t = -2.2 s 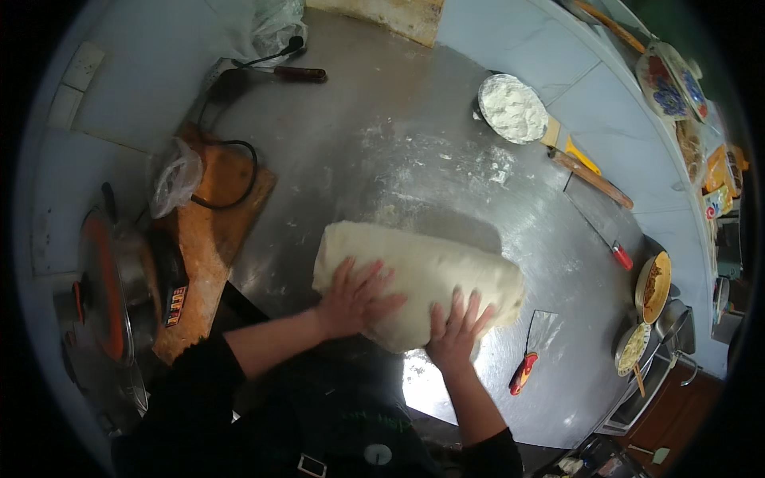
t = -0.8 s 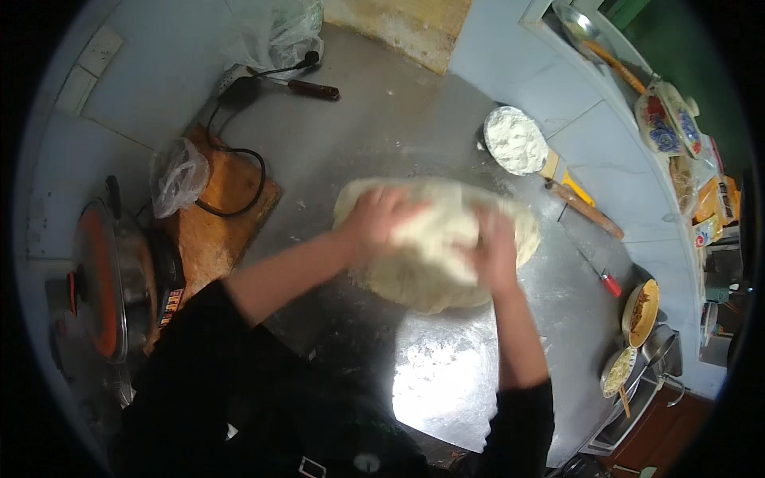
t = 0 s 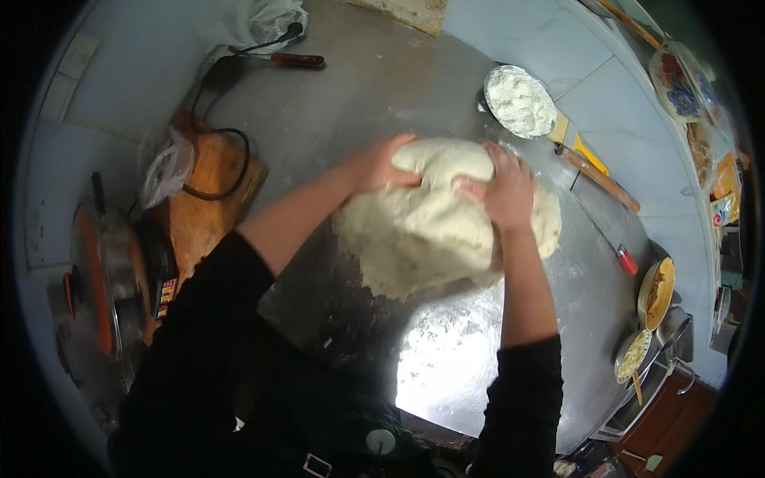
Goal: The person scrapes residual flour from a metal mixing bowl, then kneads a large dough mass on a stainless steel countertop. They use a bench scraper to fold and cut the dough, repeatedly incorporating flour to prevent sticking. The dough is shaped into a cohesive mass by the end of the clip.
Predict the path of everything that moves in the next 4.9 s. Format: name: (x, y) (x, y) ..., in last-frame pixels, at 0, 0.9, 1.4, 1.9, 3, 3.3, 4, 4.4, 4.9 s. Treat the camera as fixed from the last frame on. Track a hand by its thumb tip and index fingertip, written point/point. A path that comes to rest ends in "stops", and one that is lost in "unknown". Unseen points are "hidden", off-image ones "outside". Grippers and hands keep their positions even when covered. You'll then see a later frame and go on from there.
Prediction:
large dough mass: (442, 219) (431, 294) (431, 294) (431, 294) (428, 297) stops
red-handled metal scraper: (538, 349) (538, 349) (538, 349) (534, 346) (534, 188) (427, 180) (472, 195) (409, 186) (406, 210)
left hand: (418, 181)/(416, 141) outside outside outside (422, 337)/(429, 289) (422, 337)/(429, 289) (385, 301)/(382, 248) (352, 227)/(349, 188) (349, 230)/(348, 197)
right hand: (452, 184)/(489, 147) (449, 407)/(453, 401) (460, 413)/(466, 401) (506, 377)/(535, 369) (543, 198)/(545, 189) (452, 183)/(448, 166) (493, 207)/(491, 188) (435, 186)/(424, 172) (425, 218)/(429, 207)

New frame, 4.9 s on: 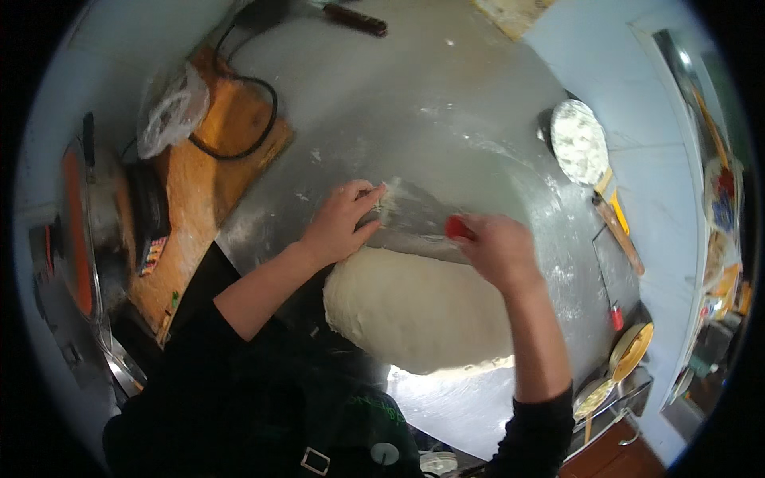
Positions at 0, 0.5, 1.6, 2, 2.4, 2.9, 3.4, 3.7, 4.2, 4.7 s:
large dough mass: (424, 311) (424, 311) (424, 311) (454, 297) (452, 298) (448, 305) (446, 313) (423, 325) (418, 327) (426, 325)
red-handled metal scraper: (443, 225) (476, 311) (494, 387) (493, 396) stops
left hand: (374, 225)/(381, 189) (416, 264)/(428, 254) (429, 358)/(454, 350) (416, 368)/(450, 352) (415, 342)/(443, 315) (481, 289)/(486, 259) (493, 301)/(508, 275) (451, 390)/(495, 353) (430, 409)/(476, 387) (436, 402)/(484, 380)
right hand: (461, 238)/(467, 227) (480, 342)/(493, 317) (476, 401)/(496, 401) (471, 317)/(466, 319) (412, 347)/(421, 341) (580, 245)/(596, 229) (595, 158)/(594, 150) (523, 231)/(518, 219) (508, 260)/(507, 247) (517, 289)/(520, 274)

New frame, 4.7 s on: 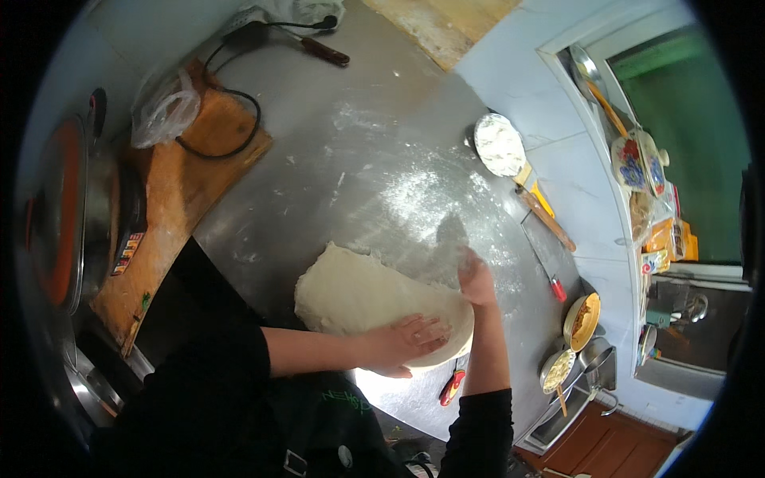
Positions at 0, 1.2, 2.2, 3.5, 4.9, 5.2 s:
large dough mass: (385, 308) (414, 229) (412, 189) stops
red-handled metal scraper: (458, 374) (458, 374) (459, 370) (404, 302) (409, 284) (392, 299)
left hand: (409, 373)/(448, 340) (353, 207)/(361, 180) (394, 263)/(422, 233) (318, 294)/(330, 283) (346, 282)/(366, 254) (328, 282)/(353, 262)
right hand: (460, 265)/(460, 253) (378, 305)/(393, 292) (442, 389)/(465, 379) (417, 322)/(420, 308) (426, 300)/(425, 285) (406, 315)/(407, 299)

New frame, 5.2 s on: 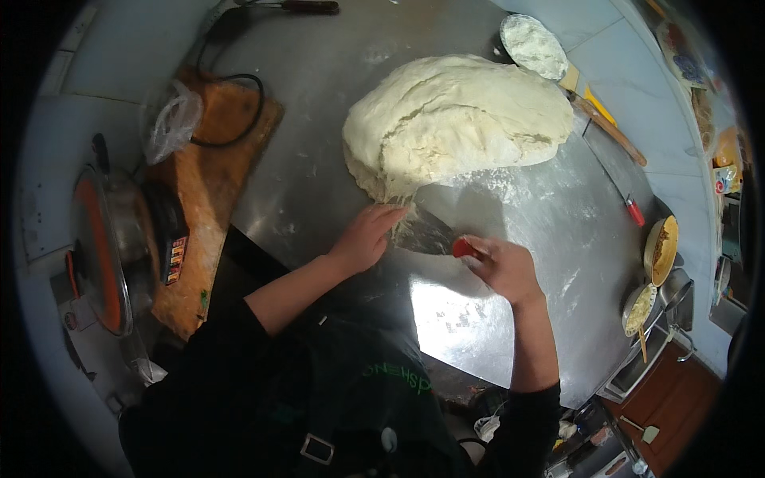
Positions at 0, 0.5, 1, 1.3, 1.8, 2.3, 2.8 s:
red-handled metal scraper: (451, 244) (446, 232) (501, 188) (504, 184) (516, 235) (507, 205) (528, 248)
left hand: (380, 236)/(403, 209) (386, 226)/(396, 205) (452, 161)/(476, 138) (474, 138)/(491, 126) (432, 148)/(452, 128) (458, 135)/(466, 116) (440, 111)/(453, 88)
right hand: (469, 260)/(470, 241) (464, 245)/(460, 226) (501, 225)/(508, 198) (498, 215)/(509, 197) (504, 262)/(518, 246) (486, 233)/(504, 213) (509, 274)/(528, 261)

